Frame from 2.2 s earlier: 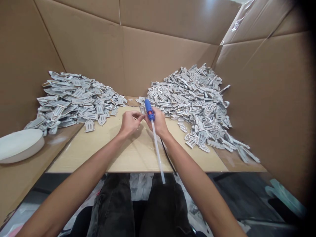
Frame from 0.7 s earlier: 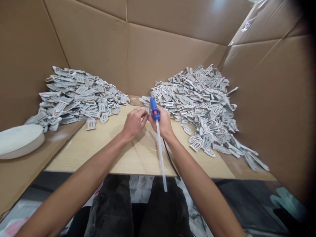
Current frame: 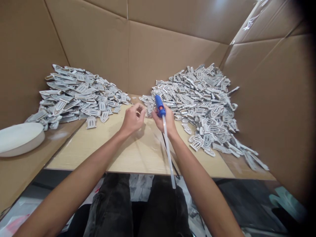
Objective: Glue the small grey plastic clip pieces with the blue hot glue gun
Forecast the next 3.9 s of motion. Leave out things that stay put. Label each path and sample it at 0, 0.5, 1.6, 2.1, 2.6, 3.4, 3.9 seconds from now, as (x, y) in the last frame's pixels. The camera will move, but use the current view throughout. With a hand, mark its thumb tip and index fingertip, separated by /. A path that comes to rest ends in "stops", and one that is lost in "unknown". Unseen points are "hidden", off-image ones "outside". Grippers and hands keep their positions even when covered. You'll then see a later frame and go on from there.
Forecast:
left hand: (147, 110)/(144, 113) (134, 97)/(132, 109) (147, 110)/(147, 112) (145, 107)/(143, 112) (138, 98)/(134, 108) (145, 103)/(143, 107) (146, 105)/(143, 105)

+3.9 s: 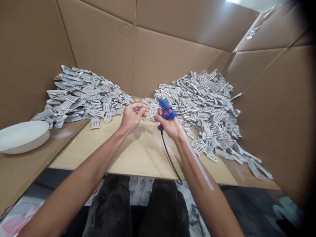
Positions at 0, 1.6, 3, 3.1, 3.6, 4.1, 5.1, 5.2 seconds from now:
blue hot glue gun: (166, 110) (166, 110) (160, 113) (160, 113) (164, 116) (158, 124) (167, 110) (167, 110)
grey slotted plastic clip piece: (153, 113) (153, 113) (149, 118) (149, 118) (143, 112) (142, 114) (153, 115) (153, 115)
left hand: (150, 107)/(147, 108) (146, 105)/(141, 105) (140, 105)/(140, 112) (139, 104)/(136, 113) (150, 114)/(146, 116) (148, 111)/(144, 112) (155, 121)/(155, 115) (154, 121)/(154, 113)
right hand: (153, 113)/(161, 117) (152, 114)/(160, 117) (151, 121)/(154, 121) (151, 120)/(155, 120) (155, 124)/(159, 126) (155, 134)/(160, 131) (156, 114)/(161, 114) (156, 114)/(162, 114)

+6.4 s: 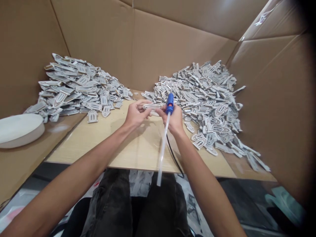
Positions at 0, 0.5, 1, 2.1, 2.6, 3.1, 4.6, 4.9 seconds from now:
blue hot glue gun: (170, 104) (167, 101) (162, 106) (163, 105) (161, 106) hidden (178, 102) (172, 105)
grey slotted plastic clip piece: (154, 107) (144, 103) (145, 101) (145, 103) (144, 103) (145, 103) (151, 105) (151, 106)
left hand: (156, 109)/(152, 104) (153, 106)/(149, 107) (151, 109)/(151, 108) (151, 109)/(152, 109) (152, 109)/(151, 110) (153, 108)/(151, 110) (153, 107)/(150, 108) (153, 108)/(149, 109)
right hand: (153, 108)/(163, 109) (164, 100)/(157, 109) (161, 105)/(160, 117) stops

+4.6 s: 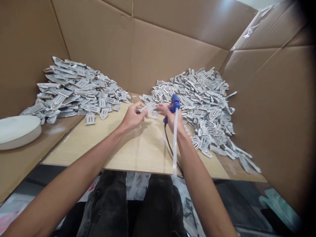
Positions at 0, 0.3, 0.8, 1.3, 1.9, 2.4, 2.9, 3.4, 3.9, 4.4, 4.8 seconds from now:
blue hot glue gun: (174, 105) (168, 109) (170, 107) (188, 106) (169, 107) (171, 107) (177, 106) (176, 105) (175, 103) (162, 110) (161, 110)
right hand: (162, 103)/(163, 105) (154, 111)/(162, 112) (156, 108)/(164, 109) (175, 100)/(179, 105) (157, 108)/(158, 106) (159, 104)/(163, 108) (166, 101)/(168, 105) (170, 96)/(166, 104) (175, 98)/(166, 111) (159, 107)/(159, 121) (158, 108)/(158, 120)

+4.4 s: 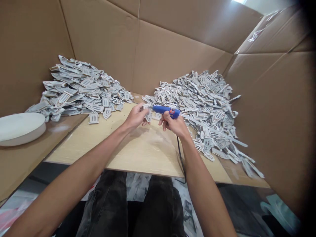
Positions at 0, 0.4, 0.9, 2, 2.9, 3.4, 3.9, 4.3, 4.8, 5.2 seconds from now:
blue hot glue gun: (165, 111) (165, 111) (162, 112) (175, 106) (173, 114) (173, 114) (170, 114) (171, 113) (172, 112) (173, 111)
grey slotted plastic clip piece: (148, 113) (147, 113) (146, 113) (151, 117) (157, 114) (149, 106) hidden hidden hidden hidden
left hand: (151, 110)/(148, 109) (150, 111)/(148, 110) (150, 109)/(147, 111) (156, 117)/(155, 116) (155, 117)/(155, 112) (148, 109)/(147, 108) unknown
right hand: (163, 109)/(162, 122) (162, 109)/(161, 121) (156, 109)/(162, 124) (164, 104)/(167, 111) (160, 109)/(164, 114) (164, 106)/(167, 111) (161, 110)/(163, 113) (163, 110)/(162, 108) (163, 108)/(161, 109) (164, 110)/(166, 113)

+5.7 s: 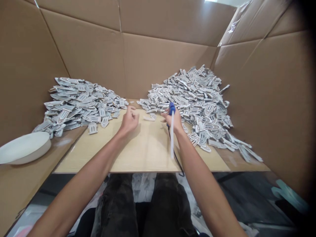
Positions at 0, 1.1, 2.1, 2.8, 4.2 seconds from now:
blue hot glue gun: (172, 109) (170, 114) (160, 129) (158, 111) (158, 109)
grey slotted plastic clip piece: (153, 116) (153, 116) (139, 121) (146, 116) (143, 114)
left hand: (139, 114)/(138, 113) (157, 171)/(153, 174) (141, 124)/(139, 120) (150, 120)/(144, 114) (147, 115)/(141, 112)
right hand: (160, 115)/(164, 112) (164, 117)/(165, 117) (163, 140)/(165, 135) (150, 113)/(151, 115) (145, 114)/(152, 114)

